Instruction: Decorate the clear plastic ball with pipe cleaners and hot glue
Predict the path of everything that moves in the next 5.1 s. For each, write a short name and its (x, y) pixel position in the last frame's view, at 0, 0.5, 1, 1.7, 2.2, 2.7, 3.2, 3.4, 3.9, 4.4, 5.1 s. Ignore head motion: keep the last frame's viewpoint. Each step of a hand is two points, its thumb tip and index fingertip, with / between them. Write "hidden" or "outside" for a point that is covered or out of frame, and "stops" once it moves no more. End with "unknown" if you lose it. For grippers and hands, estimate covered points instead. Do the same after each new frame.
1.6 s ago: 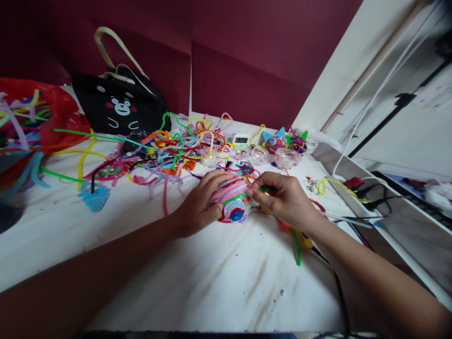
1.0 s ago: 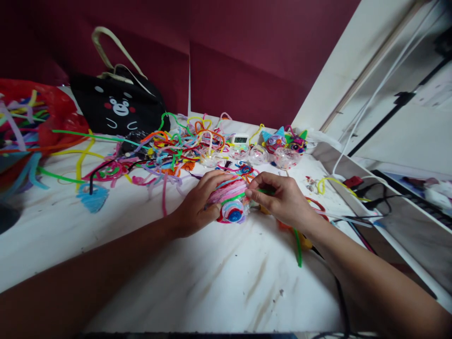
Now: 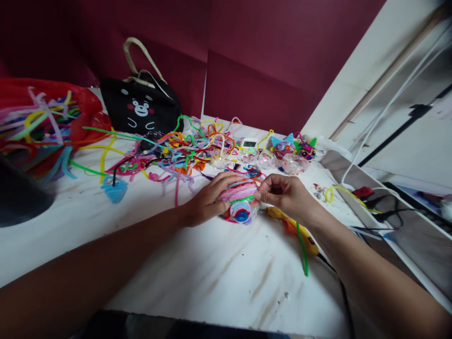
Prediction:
clear plastic ball covered with colorful pipe cleaners: (239, 200) (239, 200) (236, 197) (237, 199) (237, 198) (236, 200) (231, 202) (232, 202) (232, 203) (231, 203) (228, 201)
green pipe cleaner: (298, 227) (298, 227) (273, 198) (270, 198) (271, 197) (306, 243) (263, 198) (271, 199) (276, 200) (293, 238) (290, 235)
left hand: (234, 206)/(246, 181) (236, 207)/(246, 181) (246, 211)/(243, 178) (238, 220)/(244, 180) (240, 219)/(242, 176) (242, 219)/(244, 180) (238, 200)/(234, 181) (237, 200)/(234, 182) (236, 199)/(233, 180) (234, 199)/(230, 179) (230, 194)/(227, 177)
right hand: (251, 199)/(261, 196) (251, 198)/(261, 196) (249, 198)/(258, 198) (251, 199)/(258, 197) (256, 198)/(259, 200) (254, 199)/(257, 202) (246, 201)/(248, 203) (255, 201)/(254, 203) (256, 200)/(257, 203) (249, 201)/(253, 203) (246, 198)/(254, 201)

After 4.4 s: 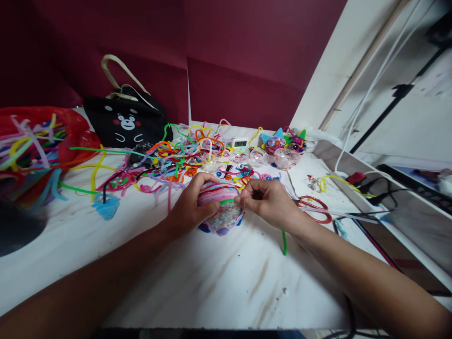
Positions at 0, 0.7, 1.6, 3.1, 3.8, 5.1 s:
clear plastic ball covered with colorful pipe cleaners: (220, 207) (217, 206) (214, 206) (207, 207) stops
green pipe cleaner: (283, 234) (280, 232) (277, 231) (278, 230) (275, 231) (272, 226)
left hand: (221, 203)/(218, 183) (217, 198)/(215, 181) (221, 199)/(212, 182) (211, 196)/(208, 183) (210, 195)/(209, 181) (215, 194)/(210, 182)
right hand: (238, 202)/(243, 204) (235, 200)/(243, 202) (231, 199)/(238, 202) (229, 199)/(235, 202) (228, 200)/(235, 202) (227, 199)/(232, 201)

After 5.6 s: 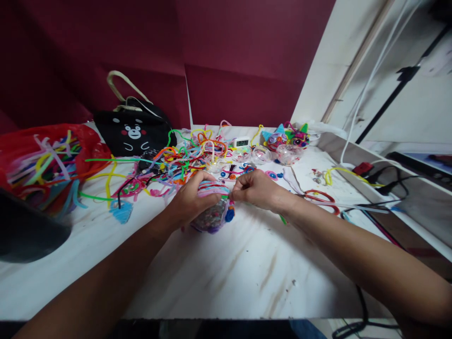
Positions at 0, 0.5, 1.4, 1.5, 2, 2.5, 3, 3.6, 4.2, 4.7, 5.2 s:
clear plastic ball covered with colorful pipe cleaners: (211, 205) (212, 205) (210, 204) (210, 204) (211, 206) (213, 206) (213, 207) (211, 207) (212, 203) (210, 204) (221, 199)
green pipe cleaner: (282, 219) (279, 217) (274, 212) (277, 213) (281, 216) (260, 224) (255, 219) (261, 220) (256, 216) (259, 213) (271, 213)
yellow hot glue gun: hidden (289, 219) (289, 219) (289, 219) (289, 219) (289, 219) (289, 219) (289, 219) (300, 210) (298, 209) (325, 172)
left hand: (221, 195)/(215, 183) (221, 195)/(215, 183) (220, 193)/(213, 182) (219, 194)/(213, 182) (220, 196)/(215, 184) (221, 196)/(215, 184) (221, 197)/(215, 184) (222, 196)/(216, 176) (226, 191)/(217, 179) (223, 192)/(218, 180) (231, 187)/(222, 170)
right hand: (231, 198)/(236, 199) (232, 196)/(234, 199) (230, 194)/(235, 196) (228, 195)/(234, 197) (229, 199)/(235, 201) (227, 198)/(234, 200) (240, 200)/(235, 198) (300, 199)/(291, 199) (308, 216)/(304, 210) (299, 218)/(309, 223) (324, 198)/(320, 189)

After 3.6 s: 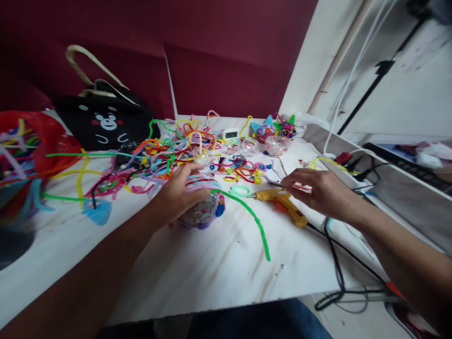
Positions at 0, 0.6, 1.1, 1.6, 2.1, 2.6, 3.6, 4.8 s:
clear plastic ball covered with colorful pipe cleaners: (200, 202) (200, 198) (198, 198) (210, 192) (231, 196) stops
green pipe cleaner: (251, 212) (246, 208) (250, 205) (261, 204) (285, 224) (285, 228) (278, 233) (267, 242)
yellow hot glue gun: (281, 200) (283, 199) (282, 199) (300, 164) (314, 180) (318, 207) (309, 219) (310, 226)
left hand: (210, 189)/(204, 169) (214, 184)/(206, 172) (212, 185)/(206, 173) (220, 180)/(210, 162) (240, 194)/(225, 171) (239, 203)/(222, 169) (236, 208)/(221, 172) (235, 211)/(225, 171)
right hand: (289, 189)/(280, 189) (295, 205)/(292, 199) (287, 207)/(296, 212) (311, 187)/(307, 178) (305, 201)/(308, 185) (300, 221)/(299, 212) (297, 231)/(290, 213) (299, 228)/(292, 214)

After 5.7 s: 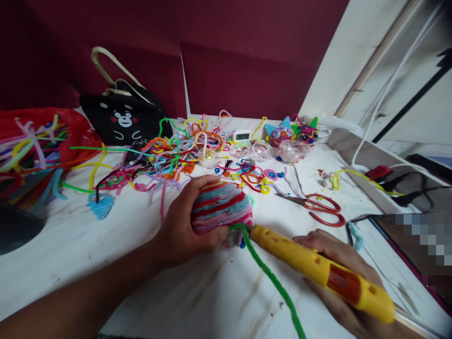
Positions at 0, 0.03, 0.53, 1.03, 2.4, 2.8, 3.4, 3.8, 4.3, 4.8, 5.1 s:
green pipe cleaner: (269, 273) (271, 274) (260, 278) (276, 276) (283, 275) (280, 274) (285, 272) (279, 245) (282, 253) (256, 288) (245, 291)
yellow hot glue gun: (321, 271) (321, 271) (320, 275) (321, 273) hidden hidden (316, 250) (310, 230) (295, 236) stops
left hand: (226, 227)/(220, 181) (226, 226)/(220, 181) (229, 229)/(222, 182) (228, 228)/(221, 182) (232, 229)/(221, 184) (232, 227)/(219, 182) (229, 222)/(216, 180) (221, 208)/(210, 175) (224, 215)/(211, 177) (226, 221)/(214, 180) (225, 222)/(213, 180)
right hand: (309, 266)/(298, 249) (308, 266)/(297, 250) (303, 274)/(288, 255) (311, 271)/(294, 253) unknown

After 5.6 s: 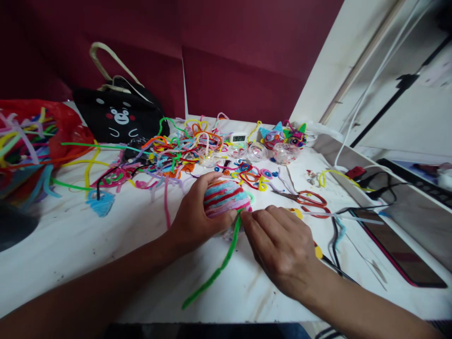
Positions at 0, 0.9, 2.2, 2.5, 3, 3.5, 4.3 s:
green pipe cleaner: (225, 262) (225, 242) (230, 234) (230, 234) (233, 233) (237, 226) (238, 221)
left hand: (235, 211)/(222, 177) (234, 209)/(222, 178) (239, 220)/(228, 181) (237, 220)/(227, 181) (238, 222)/(230, 179) (237, 215)/(226, 178) (238, 217)/(227, 177)
right hand: (248, 225)/(243, 225) (246, 220)/(243, 226) (250, 217)/(244, 213) (248, 211)/(249, 212) (247, 213)/(249, 210) (248, 206)/(250, 202) (247, 202)/(250, 200)

